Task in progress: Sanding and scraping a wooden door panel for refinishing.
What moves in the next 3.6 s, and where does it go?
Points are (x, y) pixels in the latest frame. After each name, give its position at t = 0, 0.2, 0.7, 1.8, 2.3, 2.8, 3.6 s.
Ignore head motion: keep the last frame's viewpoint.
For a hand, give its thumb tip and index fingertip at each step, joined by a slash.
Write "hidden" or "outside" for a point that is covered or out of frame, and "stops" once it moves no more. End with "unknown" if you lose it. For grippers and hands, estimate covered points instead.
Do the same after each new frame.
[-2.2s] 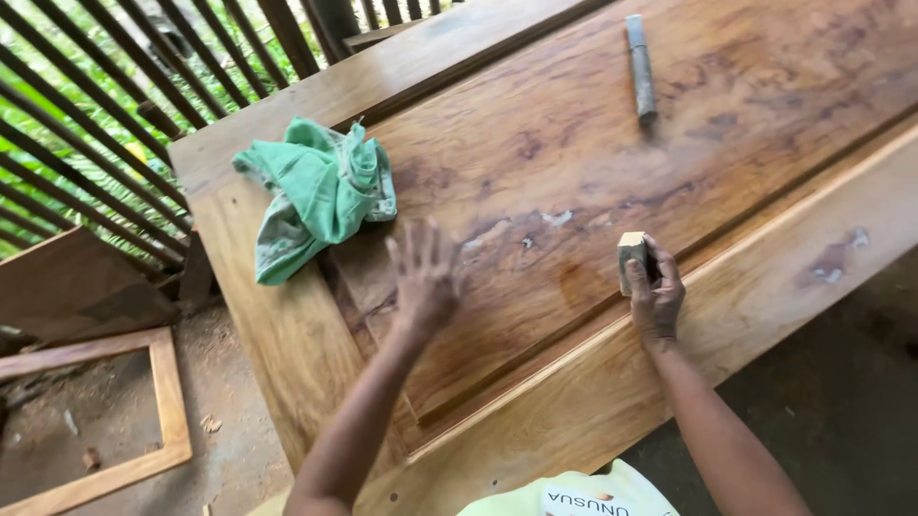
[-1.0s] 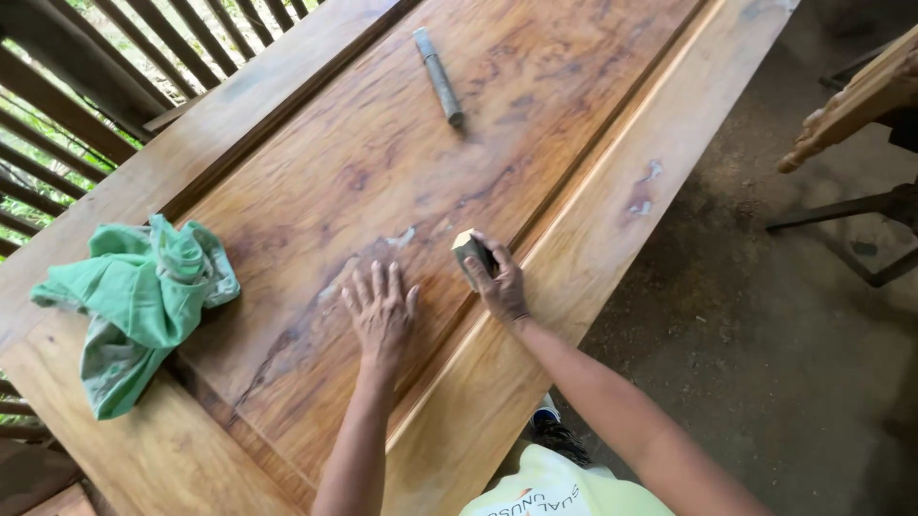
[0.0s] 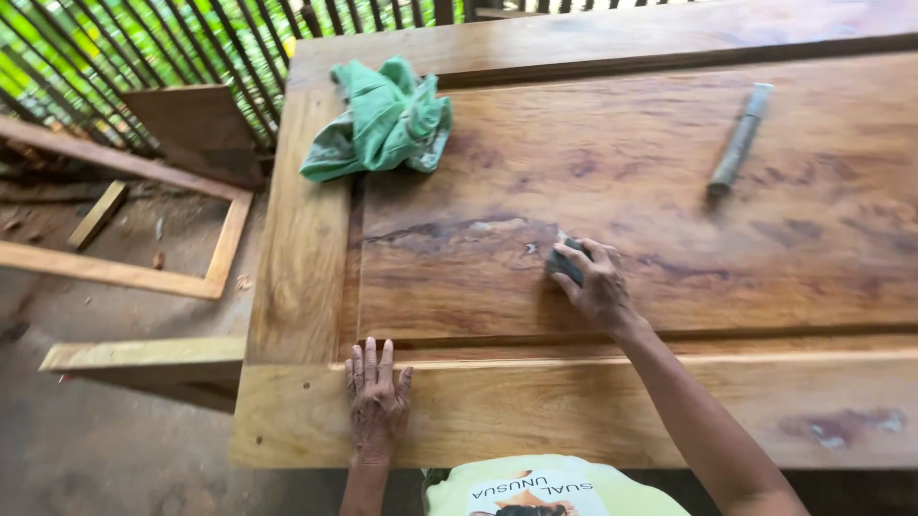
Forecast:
sandpaper-wrapped wooden block: (568, 261) (579, 276) (579, 286) (369, 332) (509, 293) (605, 295) (605, 295)
left hand: (414, 370)/(388, 342) (410, 374)/(382, 347) (428, 362)/(396, 338) (306, 374)/(271, 360) (303, 374)/(268, 354) (311, 374)/(280, 353) (311, 372)/(278, 354)
right hand: (559, 277)/(561, 246) (575, 294)/(573, 263) (580, 299)/(578, 270) (382, 350)/(366, 330) (507, 312)/(505, 285) (632, 242)/(643, 213) (624, 179)/(613, 172)

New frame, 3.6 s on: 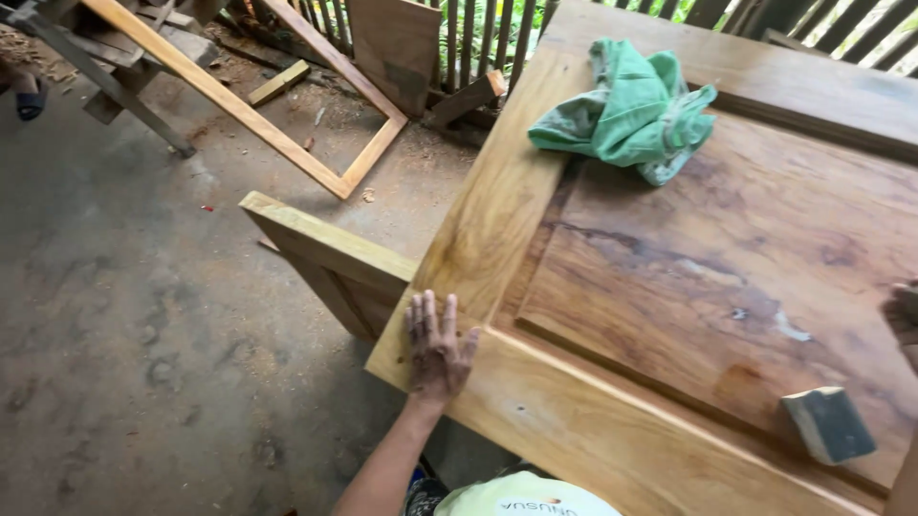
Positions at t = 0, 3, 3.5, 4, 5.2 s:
grey metal chisel: hidden (407, 173) (537, 180) (598, 115) (622, 11)
crumpled green cloth: (628, 112) (628, 112) (628, 112) (814, 124) (772, 23)
right hand: (901, 293)/(889, 280) (432, 245)/(431, 253) (528, 244)/(516, 264) (579, 203)/(579, 205) (568, 89)/(580, 104)

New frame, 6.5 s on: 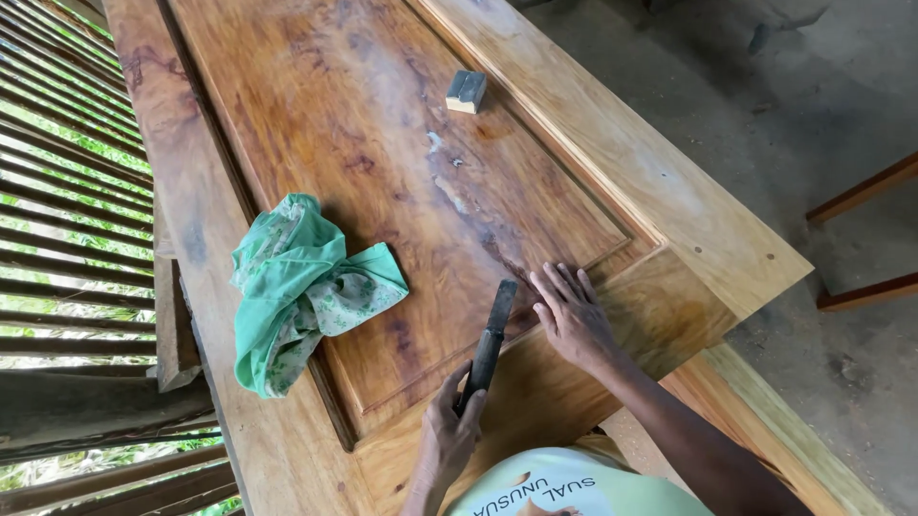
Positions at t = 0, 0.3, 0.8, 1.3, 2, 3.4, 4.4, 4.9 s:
grey metal chisel: (488, 348) (493, 342) (501, 339) stops
left hand: (480, 396)/(469, 363) (485, 393)/(474, 360) (494, 393)/(481, 353) (490, 388)/(486, 351) stops
right hand: (539, 306)/(537, 272) (539, 306)/(536, 273) (542, 303)/(540, 272) (522, 339)/(523, 297) (522, 340)/(526, 296) (517, 351)/(523, 300) stops

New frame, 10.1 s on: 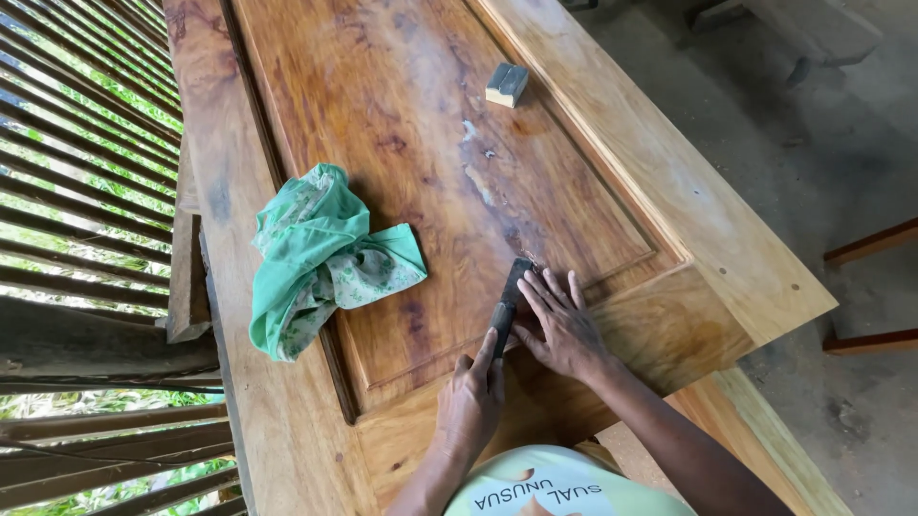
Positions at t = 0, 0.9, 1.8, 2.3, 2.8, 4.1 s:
right hand: (515, 329)/(526, 280) (515, 329)/(523, 278) (517, 337)/(518, 283) (503, 354)/(494, 299) (501, 346)/(493, 301) (496, 343)/(488, 295)

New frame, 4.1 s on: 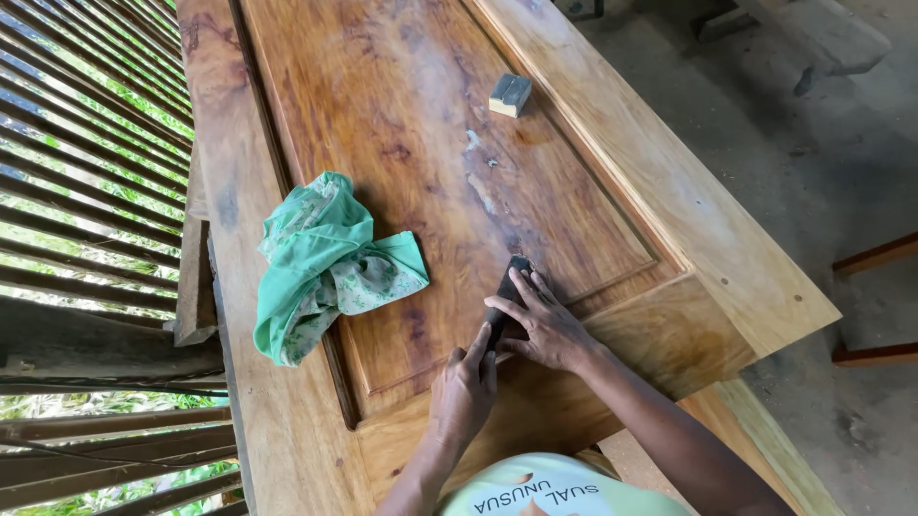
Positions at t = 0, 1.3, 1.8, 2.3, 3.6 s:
grey metal chisel: (499, 311) (500, 298) (505, 306) (514, 332) (511, 185)
left hand: (488, 362)/(485, 329) (487, 345)/(484, 313) (493, 357)/(490, 325) (497, 391)/(494, 355) (529, 208)/(509, 204)
right hand: (498, 350)/(490, 302) (499, 332)/(487, 287) (504, 344)/(493, 297) (506, 373)/(504, 321) (512, 241)/(518, 240)

